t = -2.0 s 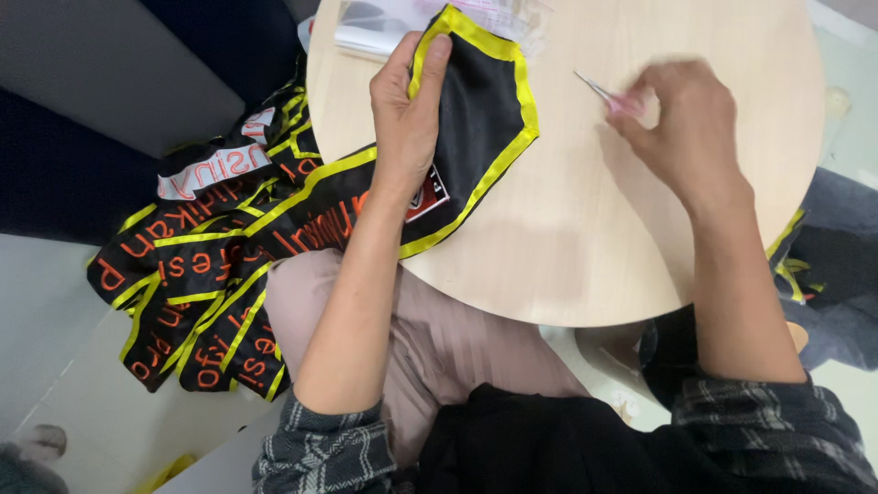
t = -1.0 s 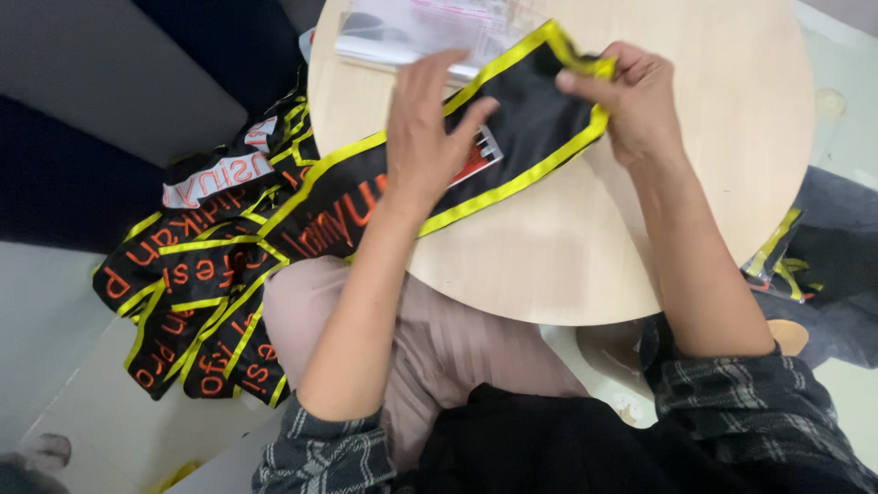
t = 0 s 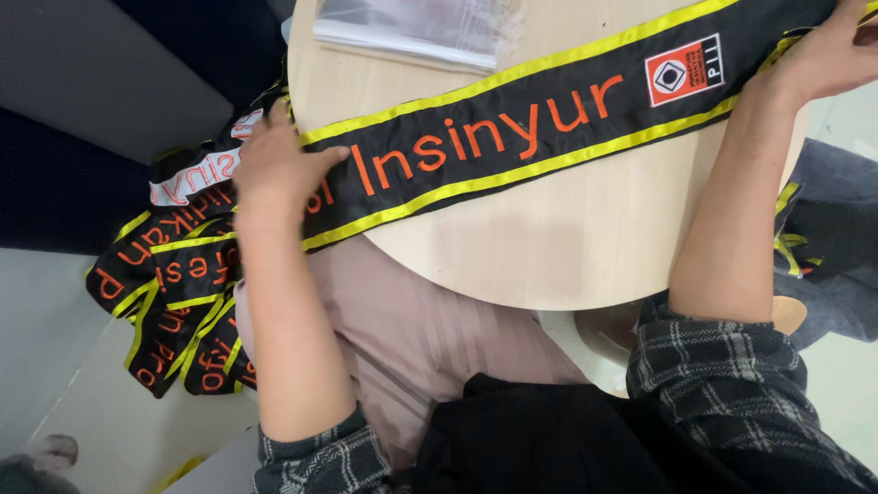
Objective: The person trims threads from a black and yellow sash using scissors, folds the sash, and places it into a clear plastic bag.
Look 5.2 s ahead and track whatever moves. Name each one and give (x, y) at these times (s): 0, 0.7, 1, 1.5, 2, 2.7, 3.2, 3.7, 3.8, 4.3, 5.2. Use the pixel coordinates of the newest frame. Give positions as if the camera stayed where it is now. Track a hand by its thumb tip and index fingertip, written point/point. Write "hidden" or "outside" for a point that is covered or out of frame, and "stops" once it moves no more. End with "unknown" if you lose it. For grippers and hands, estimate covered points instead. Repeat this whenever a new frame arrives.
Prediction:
black and yellow sash: (494, 137) (493, 140) (496, 169) (571, 142) (546, 132) (532, 131) (516, 138) (573, 104) (565, 101) (534, 105) (487, 140)
left hand: (348, 150)/(281, 102) (267, 140)/(298, 147) (296, 175)/(257, 165) (347, 135)/(320, 132) (402, 127)/(405, 144) (410, 150)/(405, 152) (399, 135)/(398, 127) (461, 135)/(419, 132) (496, 151)/(446, 140) (500, 131)/(478, 131) (448, 142)/(434, 124)
right hand: outside/(858, 37) outside/(837, 47) outside/(837, 46) outside (398, 150)/(435, 159) (422, 189)/(431, 150) (439, 251)/(481, 127) (533, 120)/(526, 117) (528, 125)/(517, 119) (496, 143)/(500, 127) (521, 127)/(518, 92)

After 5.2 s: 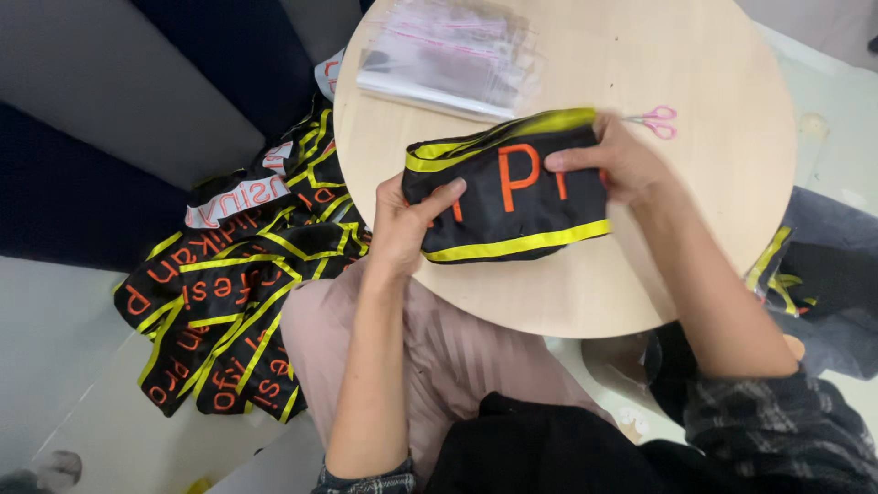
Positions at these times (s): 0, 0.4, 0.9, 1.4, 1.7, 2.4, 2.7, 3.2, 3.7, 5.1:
black and yellow sash: (510, 185) (509, 166) (524, 168) (535, 178) (534, 176) (566, 147) (556, 149) (546, 149) (568, 114) (651, 58)
stack of clear plastic bags: (446, 62) (446, 62) (446, 62) (446, 62) (446, 62) (446, 62) (446, 62) (446, 62) (446, 62) (489, 55)
left hand: (477, 186)/(465, 170) (469, 166)/(458, 150) (470, 146)/(453, 108) (360, 116)/(372, 122) (307, 125)/(329, 153) (321, 153)/(305, 155) (306, 138)/(325, 148) (463, 128)/(455, 108) (308, 148)/(299, 152) (511, 68)/(511, 65)
right hand: (541, 175)/(537, 145) (537, 174)/(529, 130) (553, 177)/(544, 137) (574, 166)/(558, 142) (575, 162)/(559, 138) (599, 141)/(590, 112) (592, 143)/(582, 113) (581, 147)/(570, 122) (602, 117)/(605, 89) (650, 71)/(678, 65)

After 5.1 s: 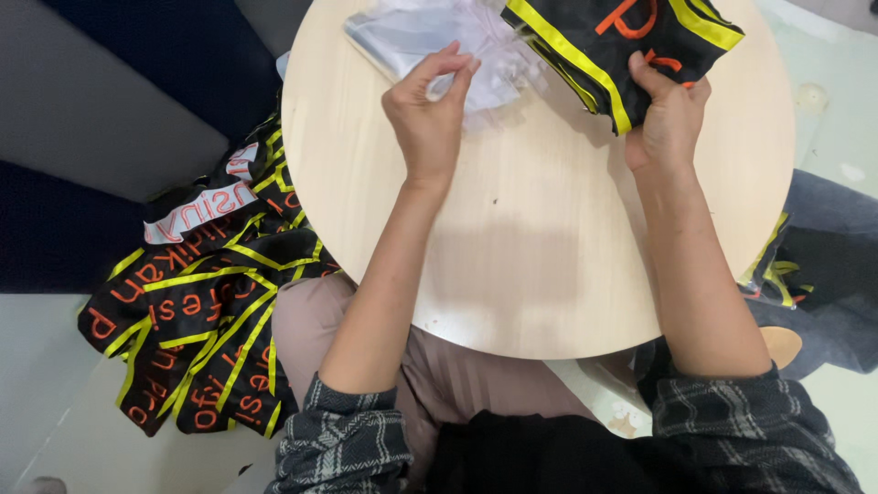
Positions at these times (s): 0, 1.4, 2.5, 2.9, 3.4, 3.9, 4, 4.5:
black and yellow sash: (631, 41) (620, 40) (590, 211) (574, 211) (551, 232) (554, 248) (546, 230) (534, 204)
clear plastic bag: (432, 62) (409, 195) (377, 209) (367, 213) (359, 212) (392, 177) (405, 171) (484, 151)
stack of clear plastic bags: (446, 48) (416, 145) stops
left hand: (471, 63)/(470, 60) (534, 222)/(517, 215) (473, 185)/(480, 177) (483, 192)/(486, 186) (480, 173)/(477, 178) (540, 222)/(528, 223) (484, 219)/(429, 211) (532, 245)/(509, 226)
right hand: (630, 57)/(662, 48) (629, 59)/(662, 48) (604, 235)/(625, 224) (593, 240)/(612, 230) (574, 254)/(584, 246) (577, 262)/(573, 242) (576, 256)/(583, 244) (564, 246)/(579, 244)

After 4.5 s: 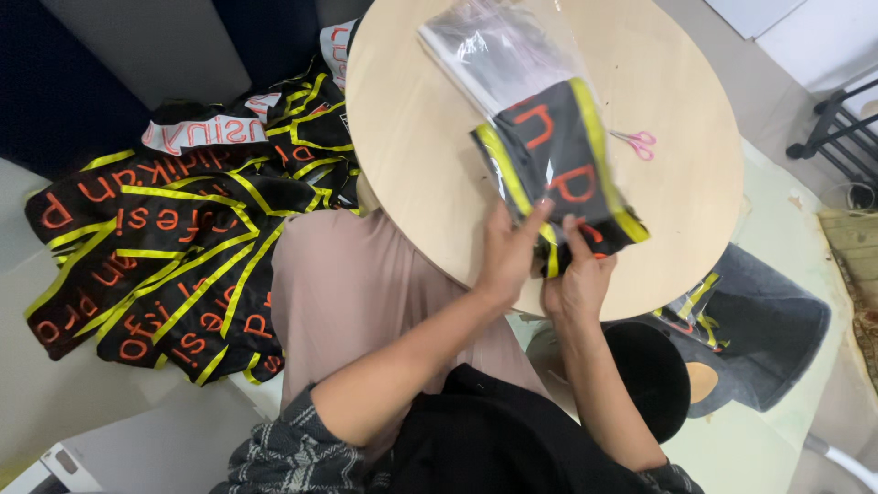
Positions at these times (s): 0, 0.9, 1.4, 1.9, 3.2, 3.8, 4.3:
black and yellow sash: (556, 172) (550, 154) (541, 144) (539, 143) (532, 137) (531, 131) (534, 138)
clear plastic bag: (528, 117) (547, 154) (538, 158) (535, 158) (531, 150) (527, 145) (530, 153)
left hand: (550, 200)/(530, 186) (561, 200)/(542, 200) (511, 216)/(478, 147) (484, 237)/(454, 162) (478, 223)/(459, 185) (469, 210)/(445, 167) (474, 220)/(451, 181)
right hand: (568, 217)/(581, 217) (550, 200)/(554, 210) (574, 214)/(569, 210) (546, 219)/(539, 193) (463, 237)/(475, 230) (500, 249)/(511, 250) (496, 253)/(503, 240)

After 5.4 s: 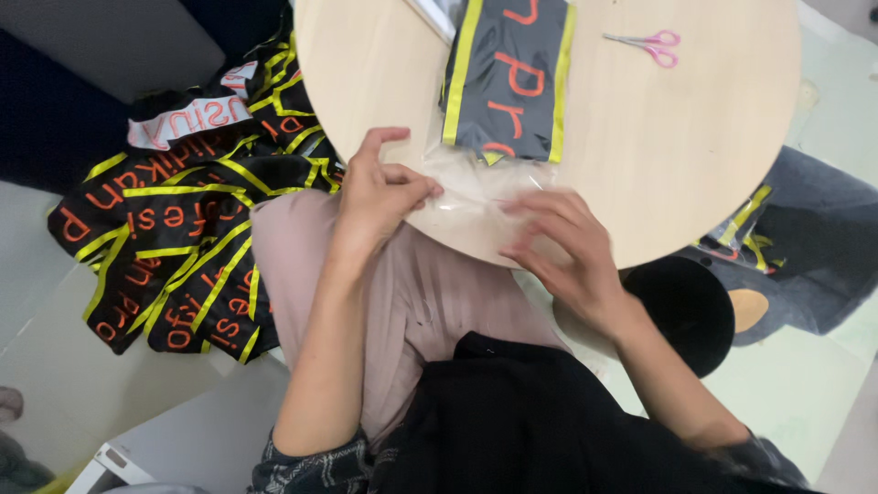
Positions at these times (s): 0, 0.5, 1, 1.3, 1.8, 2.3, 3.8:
black and yellow sash: (506, 80) (533, 109) (533, 109) (526, 83) (538, 92) (541, 100) (536, 184)
clear plastic bag: (502, 102) (527, 126) (529, 123) (525, 102) (536, 109) (541, 110) (536, 188)
left hand: (431, 186)/(414, 137) (432, 199)/(432, 157) (450, 205)/(499, 179) (498, 222)/(516, 169) (454, 240)/(477, 224) (476, 209)/(475, 212) (564, 155)/(558, 111)
right hand: (500, 254)/(518, 247) (634, 280)/(640, 284) (617, 308)/(648, 321) (592, 263)/(598, 258) (595, 259)/(564, 209) (600, 213)/(588, 206) (486, 228)/(495, 161)

